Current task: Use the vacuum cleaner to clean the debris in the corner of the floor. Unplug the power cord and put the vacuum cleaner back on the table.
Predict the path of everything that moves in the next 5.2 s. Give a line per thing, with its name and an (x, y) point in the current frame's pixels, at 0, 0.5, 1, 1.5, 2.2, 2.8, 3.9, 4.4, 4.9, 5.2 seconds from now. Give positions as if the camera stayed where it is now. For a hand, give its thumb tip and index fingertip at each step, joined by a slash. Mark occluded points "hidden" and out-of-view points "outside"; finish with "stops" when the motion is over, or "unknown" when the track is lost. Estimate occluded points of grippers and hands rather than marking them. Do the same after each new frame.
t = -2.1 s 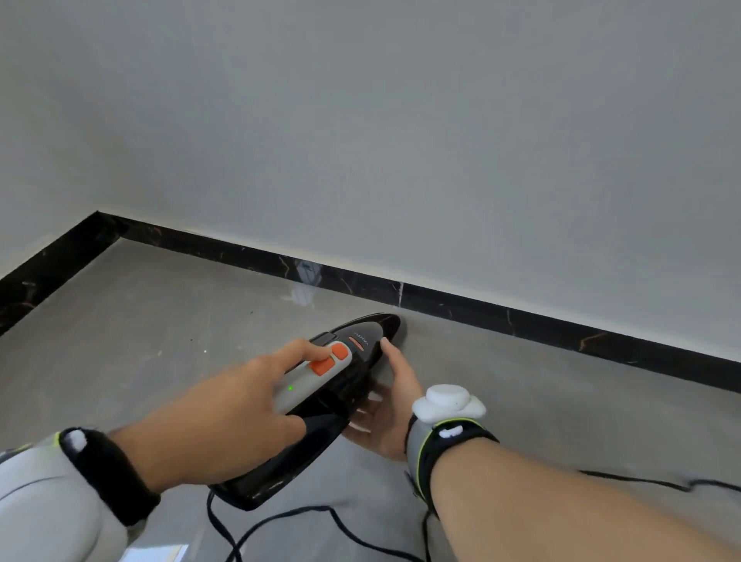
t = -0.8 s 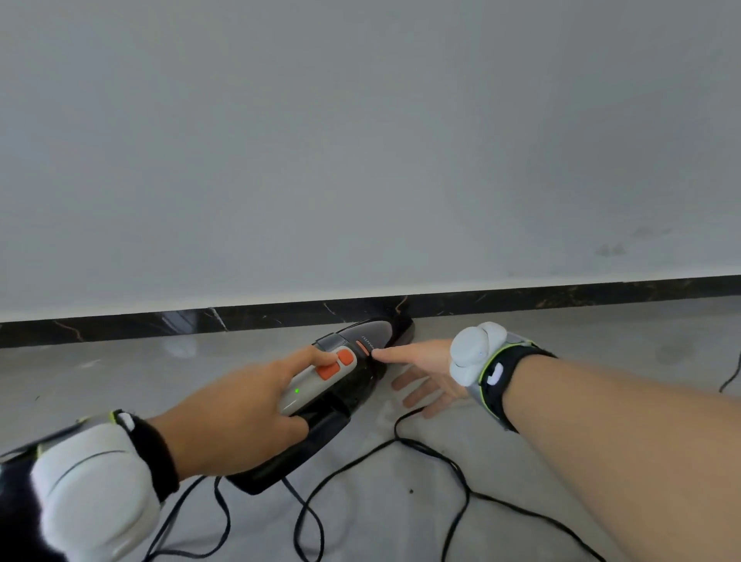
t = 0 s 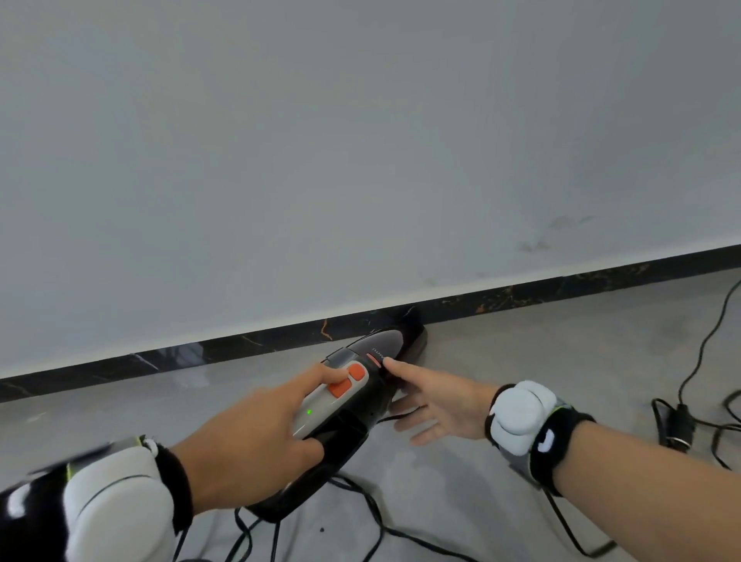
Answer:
black handheld vacuum cleaner with orange buttons: (345, 403) (435, 386) (537, 356) (608, 337) (596, 351) (585, 361) (675, 356) (663, 363) (623, 385) (546, 400)
black power adapter with cord: hidden hidden outside outside outside outside outside outside outside (689, 481)
left hand: (321, 434)/(359, 374) (430, 415)/(464, 360) (553, 379)/(583, 329) (631, 360)/(656, 312) (621, 324)/(601, 383) (610, 337)/(581, 391) (692, 333)/(651, 401) (676, 342)/(641, 409) (636, 411)/(610, 427) (548, 440)/(531, 457)
right hand: (380, 358)/(392, 391) (467, 342)/(450, 374) (565, 328)/(541, 351) (632, 315)/(600, 332) (615, 326)/(594, 349) (607, 337)/(591, 361) outside outside outside (653, 453)/(651, 456)

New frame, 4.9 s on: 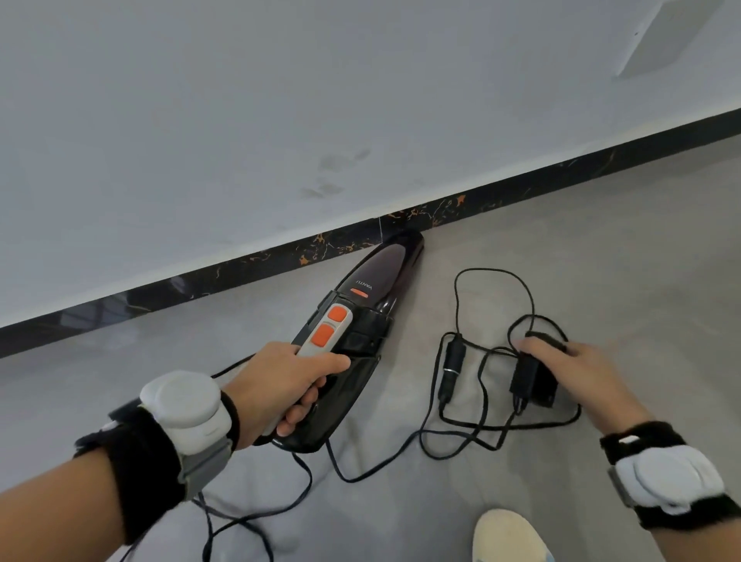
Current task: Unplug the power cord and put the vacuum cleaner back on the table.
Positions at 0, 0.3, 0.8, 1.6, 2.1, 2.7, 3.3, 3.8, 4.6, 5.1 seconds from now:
black handheld vacuum cleaner with orange buttons: (344, 336) (262, 362) (73, 462) (22, 482) (17, 471) outside hidden hidden hidden hidden
black power adapter with cord: (540, 369) (428, 410) (272, 444) (149, 500) (102, 486) outside hidden hidden hidden hidden
left hand: (351, 361)/(321, 380) (258, 402)/(227, 423) (63, 539)/(46, 561) (73, 533)/outside (58, 548)/(57, 554) outside unknown
right hand: (513, 340)/(531, 370) (393, 391)/(418, 388) (230, 447)/(262, 428) (109, 521)/(135, 497) (55, 478)/(77, 497) outside unknown

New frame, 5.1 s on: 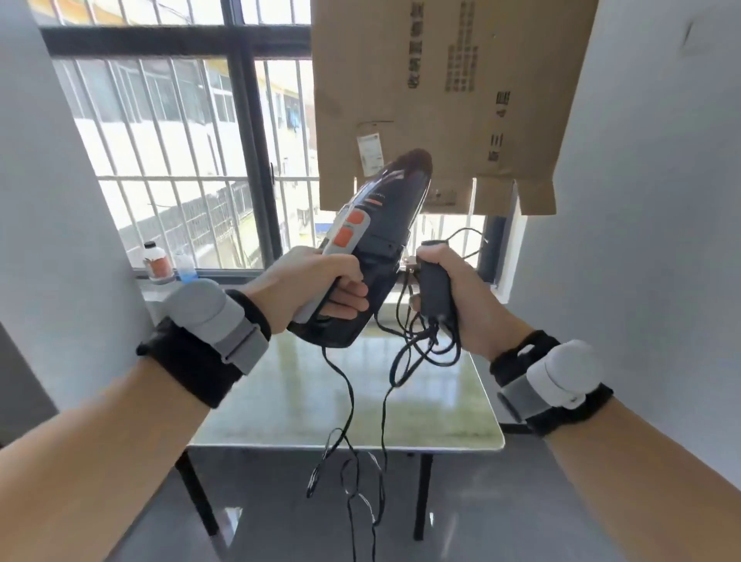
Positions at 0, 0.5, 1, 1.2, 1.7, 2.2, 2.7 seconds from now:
black handheld vacuum cleaner with orange buttons: (365, 249) (298, 93) (292, 205) (302, 241) (327, 310) (339, 348) (343, 362)
black power adapter with cord: (434, 284) (355, 122) (336, 228) (336, 271) (354, 355) (359, 390) (358, 396)
left hand: (361, 279)/(359, 280) (296, 111)/(294, 116) (281, 220)/(278, 221) (285, 258)/(285, 258) (302, 325)/(307, 323) (307, 356)/(310, 360) (309, 369)/(311, 372)
right hand: (414, 253)/(411, 264) (340, 92)/(338, 108) (326, 211)/(327, 218) (330, 255)/(333, 264) (352, 342)/(355, 352) (357, 374)/(366, 392) (361, 392)/(370, 391)

